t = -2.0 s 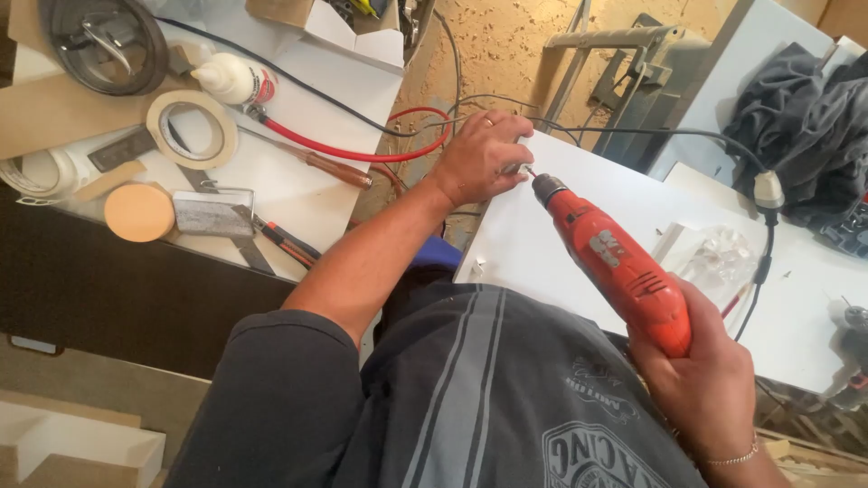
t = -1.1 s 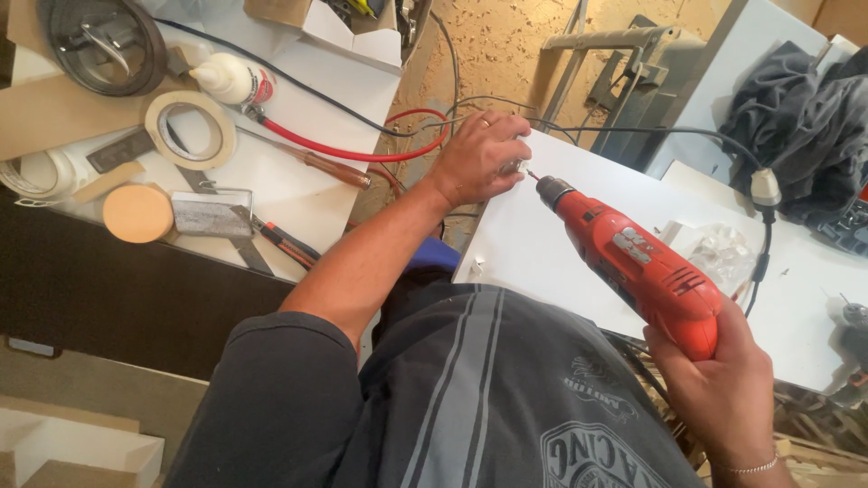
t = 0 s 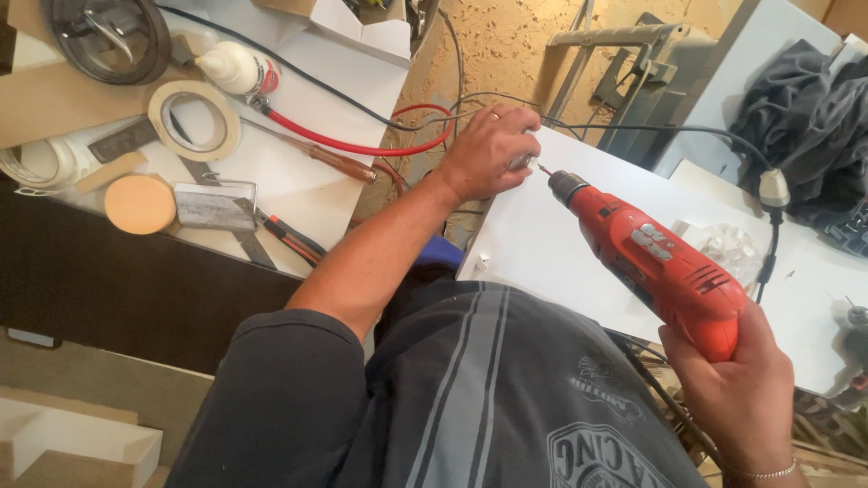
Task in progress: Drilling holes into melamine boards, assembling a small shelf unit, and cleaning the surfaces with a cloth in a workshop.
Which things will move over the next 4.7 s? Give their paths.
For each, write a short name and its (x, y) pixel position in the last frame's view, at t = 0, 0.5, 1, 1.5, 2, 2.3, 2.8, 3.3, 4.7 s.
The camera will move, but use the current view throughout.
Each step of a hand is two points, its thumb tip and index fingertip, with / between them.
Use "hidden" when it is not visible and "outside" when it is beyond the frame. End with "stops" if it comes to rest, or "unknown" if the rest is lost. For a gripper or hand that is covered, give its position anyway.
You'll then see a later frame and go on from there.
red corded electric drill: (654, 255) (659, 255) (673, 252) (665, 255) (652, 243) (649, 240) (646, 239) (647, 236) (663, 214)
right hand: (670, 335)/(702, 291) (675, 333)/(706, 297) (683, 320)/(717, 301) (682, 329)/(716, 291) (670, 314)/(692, 277) (670, 317)/(690, 279) (668, 314)/(693, 270) (669, 312)/(697, 271) (693, 283)/(719, 239)

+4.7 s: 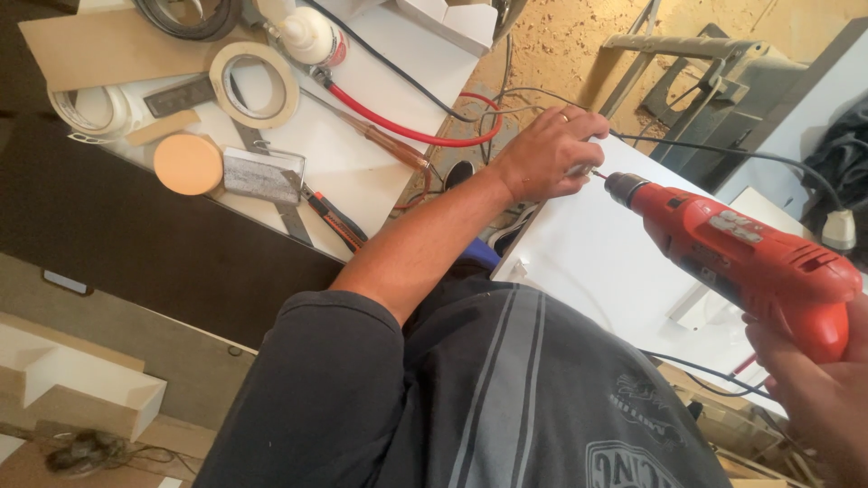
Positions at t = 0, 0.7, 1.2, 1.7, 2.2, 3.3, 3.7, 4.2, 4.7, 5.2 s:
red corded electric drill: (732, 247) (732, 245) (724, 242) (719, 236) (716, 232) (714, 233) (711, 233) (701, 230) stops
right hand: (758, 324)/(791, 281) (761, 326)/(794, 282) (761, 321)/(787, 264) (761, 318)/(757, 264) (764, 307)/(777, 257) (756, 308)/(779, 250) (754, 306)/(779, 249) (752, 308)/(780, 246) (752, 304)/(775, 235) (749, 302)/(774, 239)

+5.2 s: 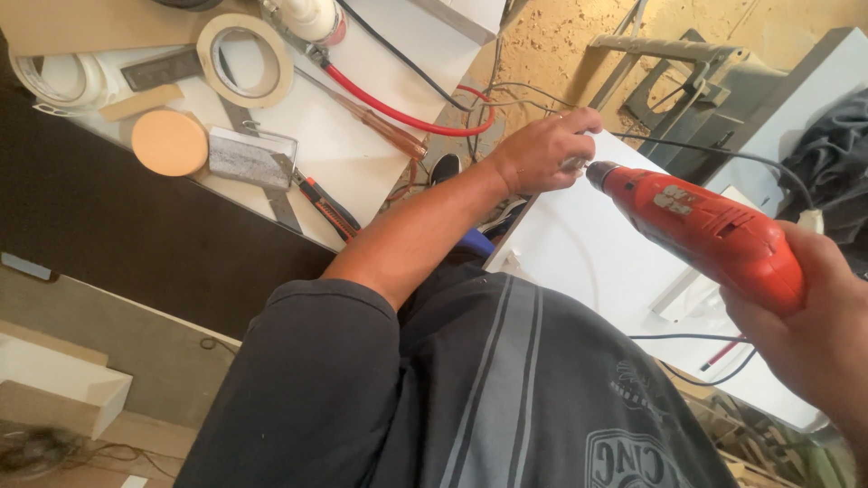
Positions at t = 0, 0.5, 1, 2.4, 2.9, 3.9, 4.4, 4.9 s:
red corded electric drill: (690, 224) (690, 223) (692, 224) (698, 228) (683, 225) (682, 223) (670, 230) (768, 260)
right hand: (735, 293)/(760, 232) (734, 295)/(756, 231) (736, 295)/(753, 227) (743, 301)/(753, 244) (735, 295)/(759, 229) (733, 289)/(755, 218) (732, 300)/(741, 223) (794, 358)/(801, 356)

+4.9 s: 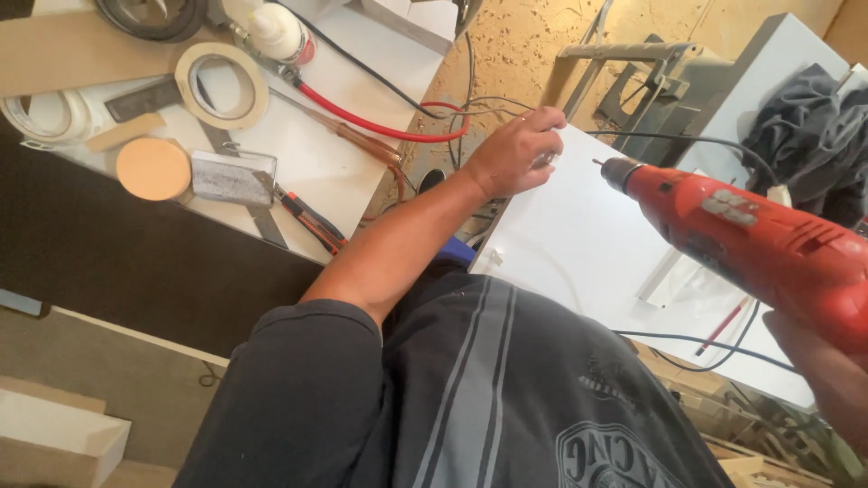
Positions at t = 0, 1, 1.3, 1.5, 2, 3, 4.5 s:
red corded electric drill: (736, 232) (703, 311) (670, 327) (672, 346) (655, 344) (692, 427) (601, 362)
left hand: (547, 164)/(550, 157) (542, 165)/(546, 158) (543, 163)/(550, 156) (545, 166)/(549, 158) (535, 159)/(546, 155) (704, 432)/(721, 401) (497, 274)/(504, 252)
right hand: (773, 322)/(779, 320) (726, 395)/(755, 356) (698, 409)/(724, 361) (700, 419)/(721, 373) (693, 417)/(715, 364) (728, 450)/(689, 434) (623, 445)/(641, 393)

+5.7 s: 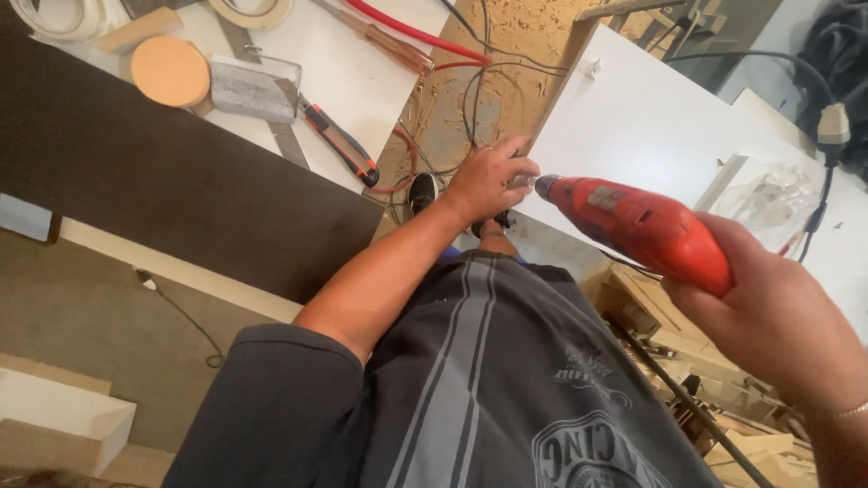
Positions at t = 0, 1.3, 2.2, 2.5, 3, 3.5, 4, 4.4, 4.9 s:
red corded electric drill: (631, 222) (636, 247) (674, 249) (667, 306) (690, 361) (723, 265) (727, 260) (707, 270) (692, 280)
small metal screw: hidden hidden (586, 135) (586, 135) (586, 135) (595, 135) (605, 135) (613, 135) (600, 146)
left hand: (528, 186)/(534, 177) (536, 189)/(540, 181) (565, 199)/(583, 159) (632, 226)/(633, 222) (719, 252)/(724, 258) (582, 153)/(589, 133) (570, 126)/(571, 129) (614, 121)/(616, 116) (601, 131)/(604, 130)
right hand: (679, 289)/(681, 225) (684, 322)/(689, 257) (709, 339)/(717, 298) (723, 404)/(708, 337) (683, 422)/(678, 381) (725, 334)/(723, 317) (723, 325)/(721, 314) (703, 340)/(712, 319) (689, 353)/(707, 336)

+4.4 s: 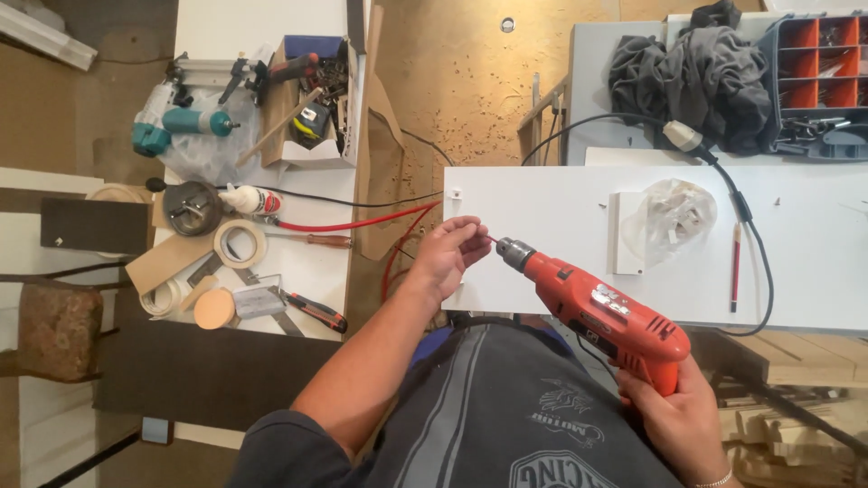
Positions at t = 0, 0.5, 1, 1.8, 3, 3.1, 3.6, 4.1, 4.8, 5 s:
red corded electric drill: (599, 308) (594, 320) (585, 334) (599, 326) (545, 325) (543, 324) (530, 322) stops
small metal screw: (486, 235) (466, 249) (452, 260) (473, 261) (451, 290) stops
left hand: (475, 227)/(478, 222) (456, 242)/(460, 240) (442, 252)/(448, 253) (451, 296)/(444, 268) (451, 296)/(454, 286) stops
right hand: (622, 373)/(632, 349) (620, 390)/(637, 368) (620, 399)/(635, 360) (632, 402)/(643, 381) (583, 378)/(591, 337) (581, 377)/(591, 337) (553, 368)/(572, 333) (575, 372)/(584, 332) (565, 371)/(578, 333) (567, 371)/(579, 332)

